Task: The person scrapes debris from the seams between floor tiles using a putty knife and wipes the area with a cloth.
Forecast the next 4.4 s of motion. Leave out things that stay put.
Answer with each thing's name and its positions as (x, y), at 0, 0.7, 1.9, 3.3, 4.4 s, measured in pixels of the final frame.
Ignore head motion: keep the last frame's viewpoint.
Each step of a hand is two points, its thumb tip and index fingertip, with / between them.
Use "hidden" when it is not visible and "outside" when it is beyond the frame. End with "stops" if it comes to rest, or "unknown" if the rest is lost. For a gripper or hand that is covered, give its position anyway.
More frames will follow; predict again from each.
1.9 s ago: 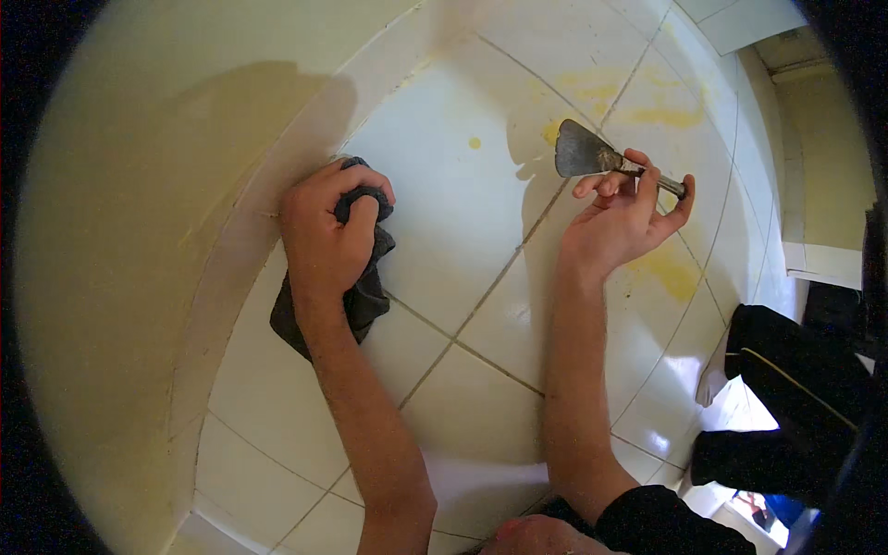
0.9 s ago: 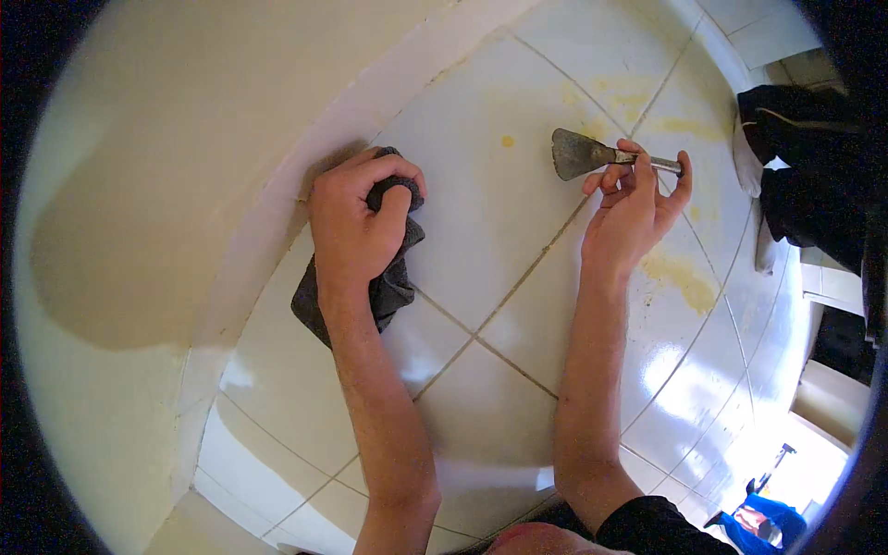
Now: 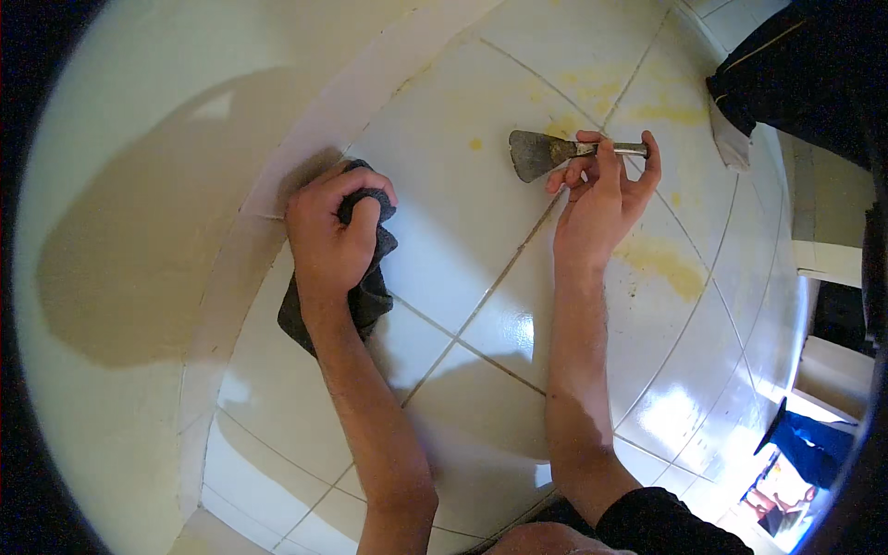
metal putty knife: (569, 150) (534, 151) (531, 154) (511, 154) (514, 155)
left hand: (365, 201)/(379, 197) (347, 201)/(359, 195) (349, 202)/(362, 196) stops
right hand: (611, 143)/(645, 135) (566, 134)/(613, 127) (558, 136)/(608, 124) (530, 137)/(585, 108) (535, 134)/(586, 110)

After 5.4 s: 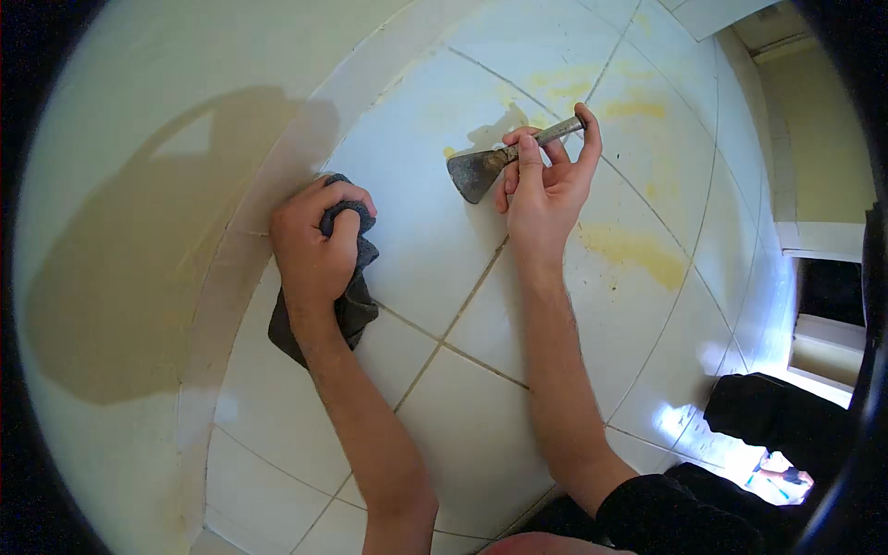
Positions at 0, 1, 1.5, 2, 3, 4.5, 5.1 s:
metal putty knife: (506, 155) (504, 156) (504, 156) (505, 156) (508, 155) (607, 151) (627, 159)

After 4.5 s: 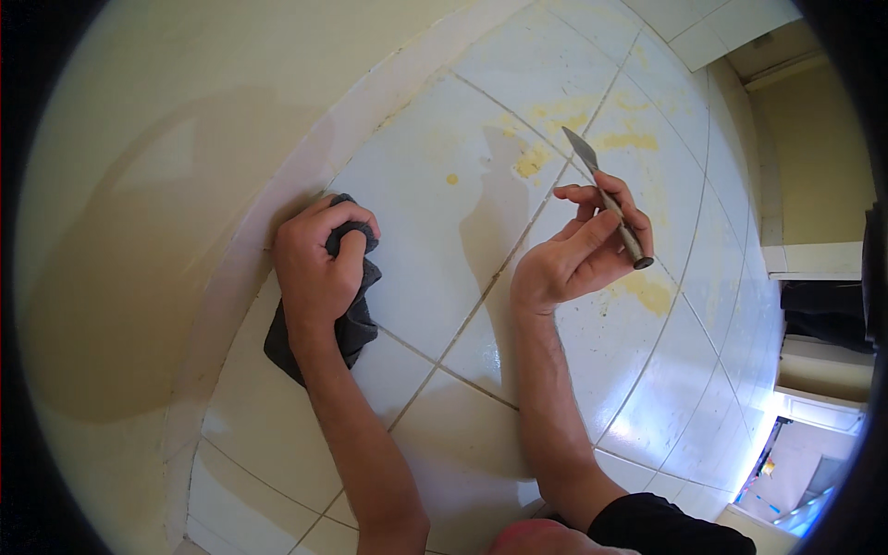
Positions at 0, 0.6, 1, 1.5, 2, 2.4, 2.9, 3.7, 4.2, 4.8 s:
metal putty knife: (602, 185) (620, 192) (559, 175) (516, 181) (509, 179) (520, 180) (509, 178) (506, 176) (522, 172) (546, 184)
right hand: (615, 214)/(629, 205) (635, 221)/(645, 212) (598, 178)/(611, 175) (548, 166)/(580, 162) (537, 165)/(569, 172) (536, 168)/(570, 174) (531, 167)/(569, 163) (535, 164)/(563, 162) (549, 166)/(584, 161) (572, 170)/(582, 163)

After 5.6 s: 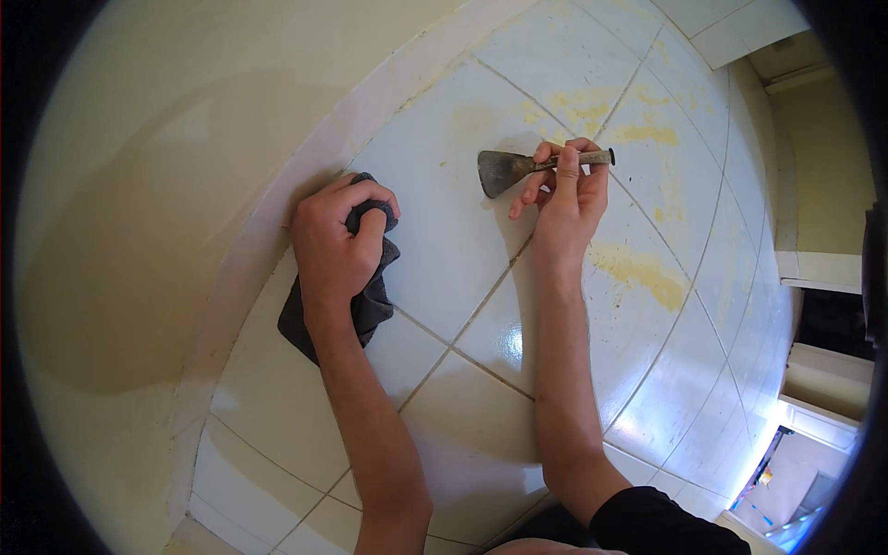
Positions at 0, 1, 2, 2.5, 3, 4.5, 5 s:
metal putty knife: (538, 165) (539, 165) (595, 169) (590, 158) (571, 166) (566, 155) (578, 186)
dark gray cloth: (359, 283) (362, 281) (363, 282) (362, 281) (372, 262) (408, 243) (389, 241)
left hand: (371, 213)/(384, 209) (372, 212)/(385, 208) (370, 214)/(384, 209) (375, 212)/(387, 209) (382, 206)/(399, 196) (352, 192)/(403, 141) (344, 190)/(369, 145)
right hand: (578, 150)/(572, 147) (564, 149)/(554, 156) (627, 175)/(614, 172) (625, 185)/(621, 166) (629, 167)/(607, 157) (608, 161)/(592, 160) (650, 176)/(612, 193)

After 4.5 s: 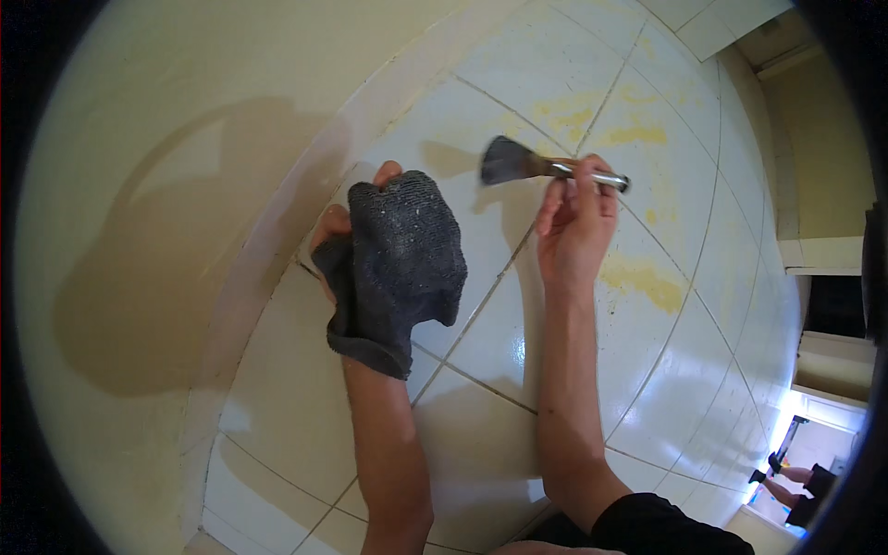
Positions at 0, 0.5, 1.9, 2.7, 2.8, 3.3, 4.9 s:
metal putty knife: (547, 166) (563, 196) (531, 208) (528, 194) (528, 194) (525, 193) (598, 198)
left hand: (336, 221)/(380, 169) (331, 218)/(353, 173) (350, 209)/(352, 168) (358, 217)/(383, 171) (358, 215)/(382, 171) (352, 215)/(376, 169) (338, 220)/(352, 168)
right hand: (589, 169)/(573, 169) (635, 180)/(597, 201) (561, 179)/(521, 210) (563, 174)/(523, 206) (561, 171)/(523, 203) (557, 171)/(518, 205) (630, 208)/(609, 205)

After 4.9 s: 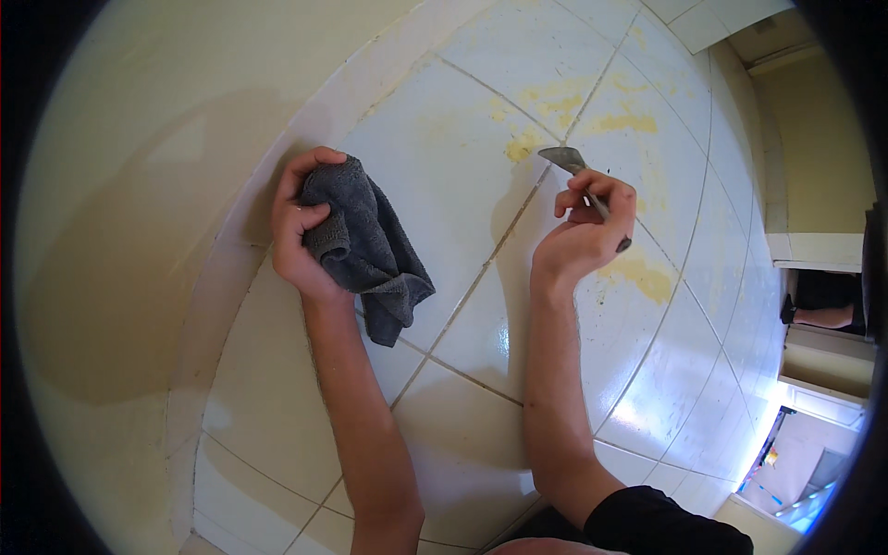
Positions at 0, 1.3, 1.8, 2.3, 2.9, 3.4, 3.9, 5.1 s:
metal putty knife: (587, 185) (559, 172) (579, 171) (562, 172) (579, 175) (570, 187) (566, 185) (563, 144)
left hand: (312, 209)/(328, 154) (311, 210)/(334, 157) (312, 209)/(330, 154) (312, 209)/(335, 156) (312, 209)/(335, 156) (313, 208)/(332, 153) (314, 208)/(337, 156) (322, 203)/(347, 152)
right hand: (620, 196)/(598, 192) (564, 176)/(558, 154) (579, 180)/(576, 159) (569, 177)/(562, 157) (586, 182)/(581, 164) (592, 186)/(579, 173) (587, 182)/(571, 169) (596, 164)/(593, 144)

